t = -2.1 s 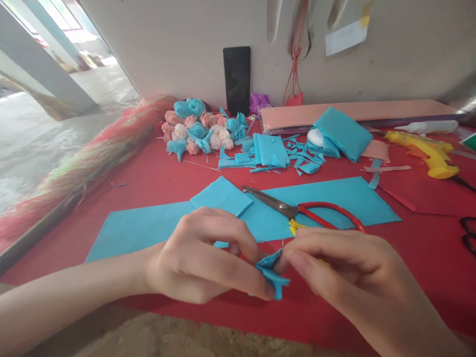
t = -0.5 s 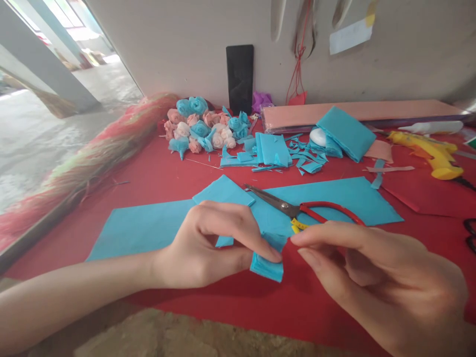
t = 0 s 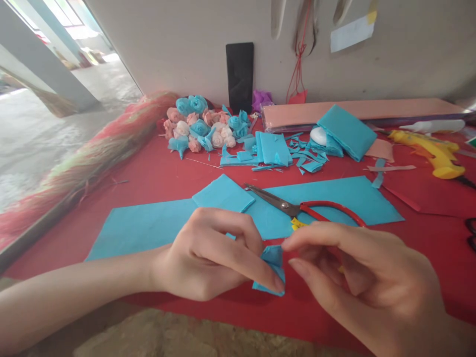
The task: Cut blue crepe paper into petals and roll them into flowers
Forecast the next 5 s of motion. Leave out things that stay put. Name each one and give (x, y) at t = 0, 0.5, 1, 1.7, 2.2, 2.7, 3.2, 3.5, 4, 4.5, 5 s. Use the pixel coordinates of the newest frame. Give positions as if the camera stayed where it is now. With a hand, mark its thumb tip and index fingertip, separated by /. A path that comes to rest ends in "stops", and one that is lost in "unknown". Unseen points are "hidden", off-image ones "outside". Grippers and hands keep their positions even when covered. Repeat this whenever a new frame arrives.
small folded blue crepe paper stack: (271, 272) (272, 269) (272, 269) (271, 269) (271, 270) (273, 284) (272, 282) (272, 282) (271, 278) (264, 265) (265, 266)
left hand: (262, 263)/(273, 298) (259, 262)/(274, 301) (259, 262)/(273, 301) (261, 262)/(274, 303) (259, 261)/(273, 297) (267, 279)/(280, 317) (266, 277)/(279, 312) (266, 276)/(278, 309) (271, 279)/(283, 307) (264, 268)/(267, 265) (262, 267)/(268, 264)
right hand: (294, 259)/(290, 260) (285, 270)/(283, 260) (279, 270)/(278, 256) (285, 272)/(283, 282) (279, 270)/(279, 270) (279, 283)/(282, 297) (274, 287)/(280, 293) (275, 282)/(280, 289) (274, 263)/(278, 277) (271, 271)/(271, 269) (271, 265)/(270, 265)

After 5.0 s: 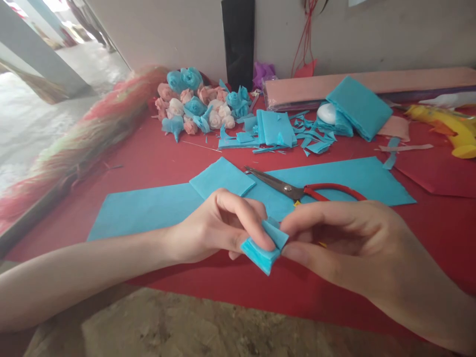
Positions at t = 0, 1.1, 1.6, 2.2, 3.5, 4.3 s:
left hand: (263, 250)/(270, 246) (263, 248)/(270, 245) (265, 246)/(270, 246) (265, 247)/(273, 247) (274, 247)/(290, 258) unknown
right hand: (272, 248)/(272, 248) (271, 244)/(268, 244) (273, 247)/(273, 250) (276, 243)/(278, 240) (282, 236)/(284, 243) (338, 215)/(308, 195)

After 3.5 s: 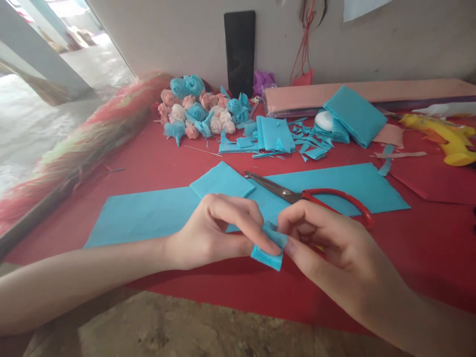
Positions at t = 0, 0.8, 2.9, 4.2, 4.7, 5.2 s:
small folded blue crepe paper stack: (269, 249) (208, 177) (213, 163) (209, 171) (211, 175) (240, 188)
scissors with red and yellow handles: (295, 197) (294, 197) (304, 204) (297, 214) (320, 192) (296, 209)
right hand: (280, 240)/(282, 247) (334, 220)/(306, 200) (289, 236)/(267, 246) (287, 226)/(288, 255) (302, 204)/(303, 232) (318, 213)/(302, 208)

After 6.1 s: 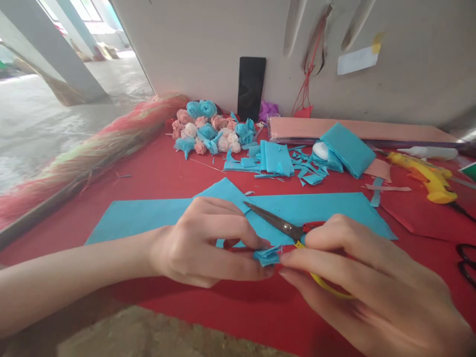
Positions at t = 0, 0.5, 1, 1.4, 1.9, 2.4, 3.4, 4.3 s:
small folded blue crepe paper stack: (267, 256) (268, 258) (267, 260) (271, 253) (268, 257) (269, 257) (270, 258) (271, 270)
left hand: (252, 266)/(259, 274) (252, 265)/(261, 276) (258, 263)/(260, 277) (264, 264)/(274, 274) (263, 259)/(264, 281) (259, 260)/(263, 280) (264, 264)/(267, 276) (254, 274)/(260, 293)
right hand: (296, 264)/(283, 267) (289, 261)/(287, 258) (293, 259)/(283, 263) (295, 257)/(277, 266) (292, 255)/(281, 250) (289, 258)/(280, 252) (293, 255)/(287, 245) (285, 261)/(279, 270)

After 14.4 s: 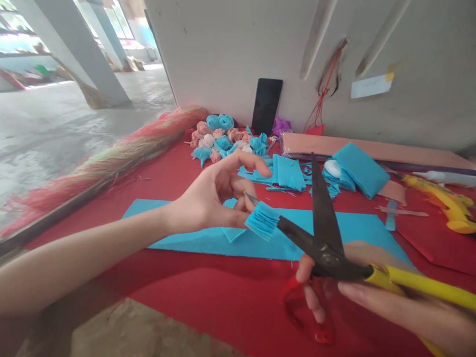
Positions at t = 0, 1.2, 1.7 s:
small folded blue crepe paper stack: (262, 220) (274, 240) (292, 253)
scissors with red and yellow handles: (335, 263) hidden (354, 238)
left hand: (260, 226)/(267, 179) (260, 228)/(274, 227) (274, 250)/(286, 224)

